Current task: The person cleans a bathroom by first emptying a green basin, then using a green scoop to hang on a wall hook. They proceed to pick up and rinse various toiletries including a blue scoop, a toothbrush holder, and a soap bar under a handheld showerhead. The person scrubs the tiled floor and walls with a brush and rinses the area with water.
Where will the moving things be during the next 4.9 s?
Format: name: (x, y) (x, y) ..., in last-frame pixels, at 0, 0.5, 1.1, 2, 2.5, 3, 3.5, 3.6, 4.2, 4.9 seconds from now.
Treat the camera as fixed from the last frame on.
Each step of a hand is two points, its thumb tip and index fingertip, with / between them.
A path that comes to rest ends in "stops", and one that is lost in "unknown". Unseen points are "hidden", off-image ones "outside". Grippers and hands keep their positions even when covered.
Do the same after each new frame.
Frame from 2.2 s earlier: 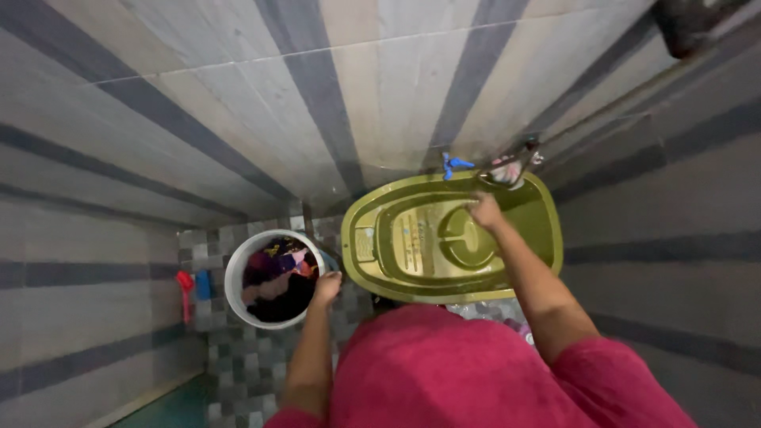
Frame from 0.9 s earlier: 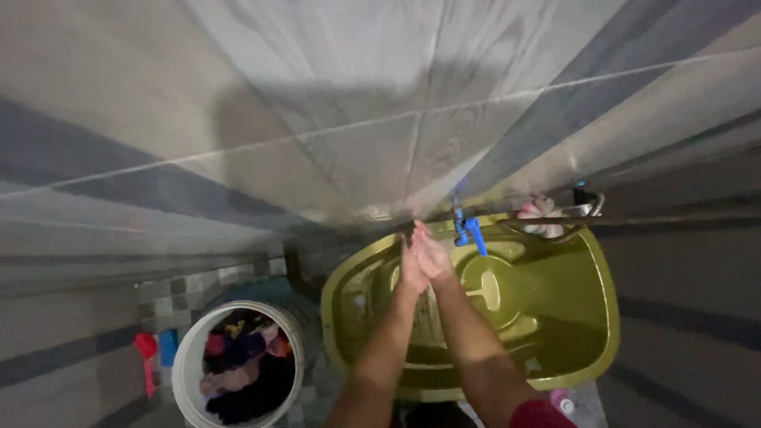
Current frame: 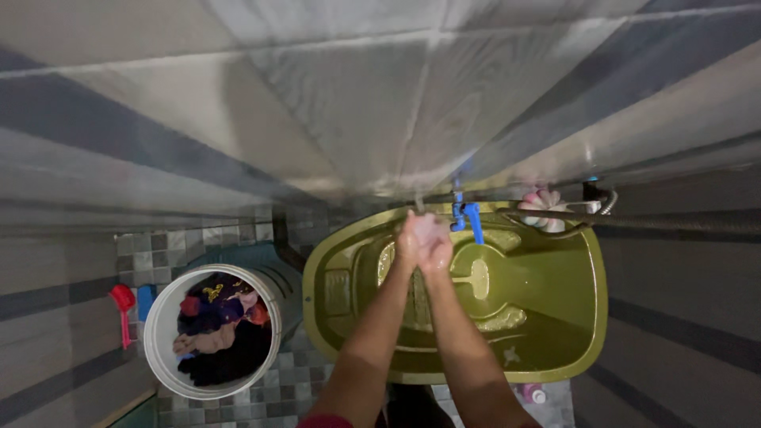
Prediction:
olive green plastic basin: (457, 294) (457, 294) (455, 290) (463, 296) (466, 301) (481, 309) (482, 305) (479, 305) (507, 385) outside
left hand: (410, 215)/(424, 218) (369, 264)/(364, 254) (317, 299)/(302, 297) (351, 337)/(329, 331) (356, 333)/(351, 332) (391, 346)/(389, 345) (391, 351)/(390, 344) (387, 351)/(385, 344) (393, 423)/(391, 400) outside
right hand: (437, 230)/(431, 217) (376, 260)/(369, 266) (447, 218)/(437, 213) (489, 347)/(491, 335) (474, 220)/(475, 206) (493, 301)/(515, 294) (477, 396)/(461, 386) (470, 393)/(457, 382) outside outside

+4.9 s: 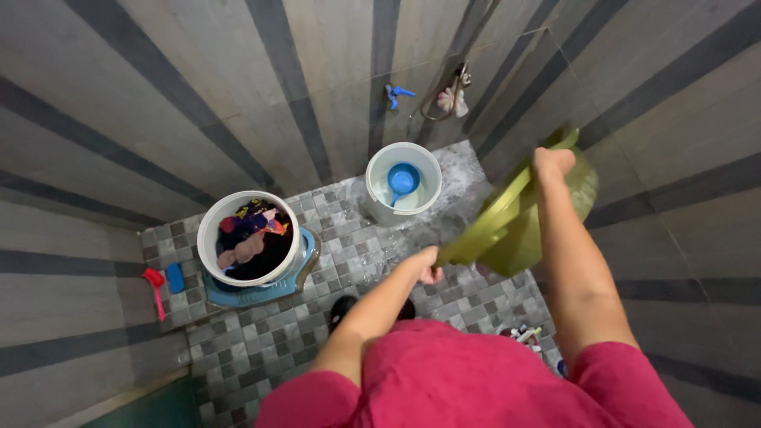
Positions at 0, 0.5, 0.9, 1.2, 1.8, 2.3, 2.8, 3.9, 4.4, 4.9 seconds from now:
olive green plastic basin: (523, 212) (516, 208) (439, 256) (392, 291) (332, 410) outside outside outside (46, 218) (86, 232)
left hand: (448, 250)/(445, 259) (435, 261)/(430, 273) (358, 258)/(362, 268) (321, 268)/(332, 266) (285, 380)/(286, 377) (213, 395)/(183, 395) (91, 335)/(73, 327) (61, 202)/(51, 184) (61, 209)/(47, 188) (145, 192)/(126, 162)
right hand: (540, 149)/(548, 156) (536, 161)/(553, 164) (497, 226)/(506, 231) (466, 258)/(471, 260) (402, 323)/(397, 323) (288, 386)/(293, 406) (239, 371)/(238, 369) (227, 257)/(231, 259) (253, 277)/(254, 280) (309, 317)/(308, 316)

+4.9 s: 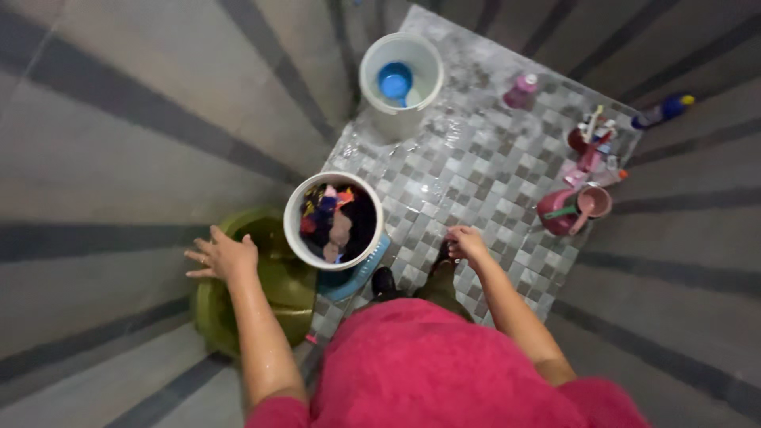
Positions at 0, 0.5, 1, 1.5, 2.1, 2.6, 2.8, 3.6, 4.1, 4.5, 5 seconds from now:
olive green plastic basin: (259, 285) (257, 248) stops
nested green and pink scoops: (591, 203) (591, 203) (591, 203) (591, 203) (591, 203) (591, 201) (587, 207) (618, 41) outside outside outside
left hand: (248, 237)/(212, 226) (399, 155)/(377, 135) (454, 129)/(437, 112) (493, 83)/(484, 67) (579, 150)/(583, 135) (540, 165)/(542, 160) (529, 164)/(527, 157) (577, 98)/(596, 82) outside outside outside
right hand: (450, 226)/(447, 228) (532, 189)/(526, 191) (582, 203)/(576, 205) (589, 218)/(587, 218) (585, 192)/(606, 194) (579, 192)/(604, 203) (582, 193)/(594, 212) (618, 69)/(608, 72) outside outside outside

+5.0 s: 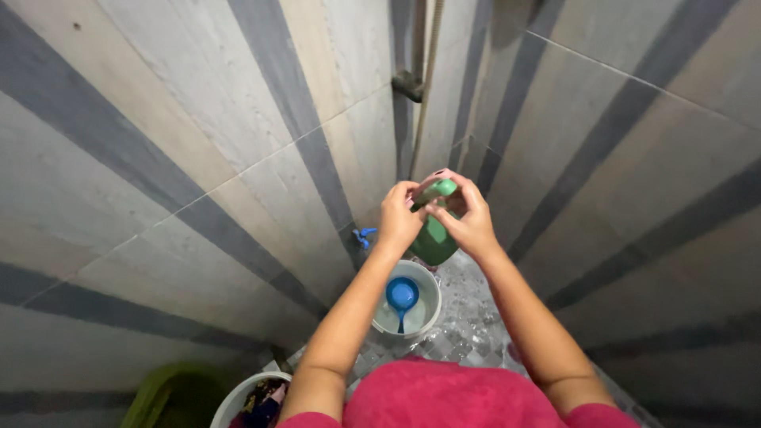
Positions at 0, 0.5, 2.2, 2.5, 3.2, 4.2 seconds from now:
nested green and pink scoops: (433, 228) (422, 137) (293, 26) (294, 88) hidden hidden
left hand: (432, 202)/(420, 186) (387, 100)/(379, 79) outside (255, 157)/(242, 150) (371, 298)/(366, 296) (396, 324)/(386, 324)
right hand: (430, 209)/(441, 177) (393, 82)/(396, 72) outside (380, 95)/(385, 95) (502, 348)/(500, 351) (458, 320)/(452, 314)

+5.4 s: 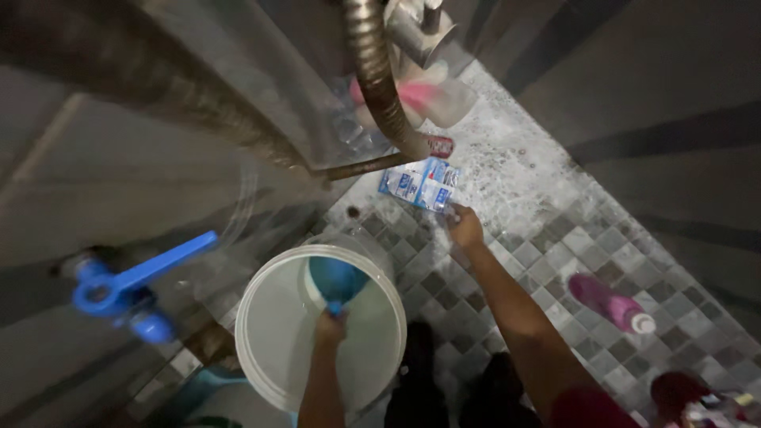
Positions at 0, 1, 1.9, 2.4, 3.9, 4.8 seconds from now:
blue water scoop: (337, 278) (346, 275) (407, 255) (545, 90) (339, 290) (339, 290)
blue and white antiseptic packet: (421, 184) (440, 210) (519, 216) (680, 228) hidden hidden
left hand: (342, 303)/(338, 306) (358, 304)/(356, 308) outside unknown
right hand: (447, 213)/(450, 205) (455, 220)/(460, 218) (534, 286)/(505, 257) outside unknown

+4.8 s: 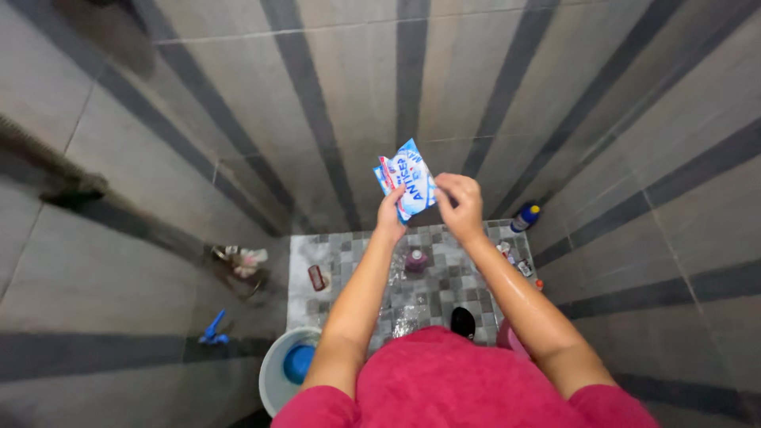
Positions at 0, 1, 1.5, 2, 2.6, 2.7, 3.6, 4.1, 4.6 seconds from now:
blue and white antiseptic packet: (405, 181) (589, 114) hidden hidden hidden hidden hidden hidden hidden
left hand: (402, 188)/(408, 180) (594, 91)/(584, 89) (622, 52)/(618, 29) (494, 118)/(488, 109) (416, 216)/(408, 213) (402, 229)/(396, 227) (406, 269)/(390, 260) (496, 266)/(483, 255) (530, 282)/(524, 256)
right hand: (437, 195)/(438, 185) (607, 111)/(615, 90) outside outside (517, 220)/(515, 211) (514, 229)/(511, 225) (563, 306)/(562, 303) (576, 314)/(572, 306) (528, 273)/(527, 271)

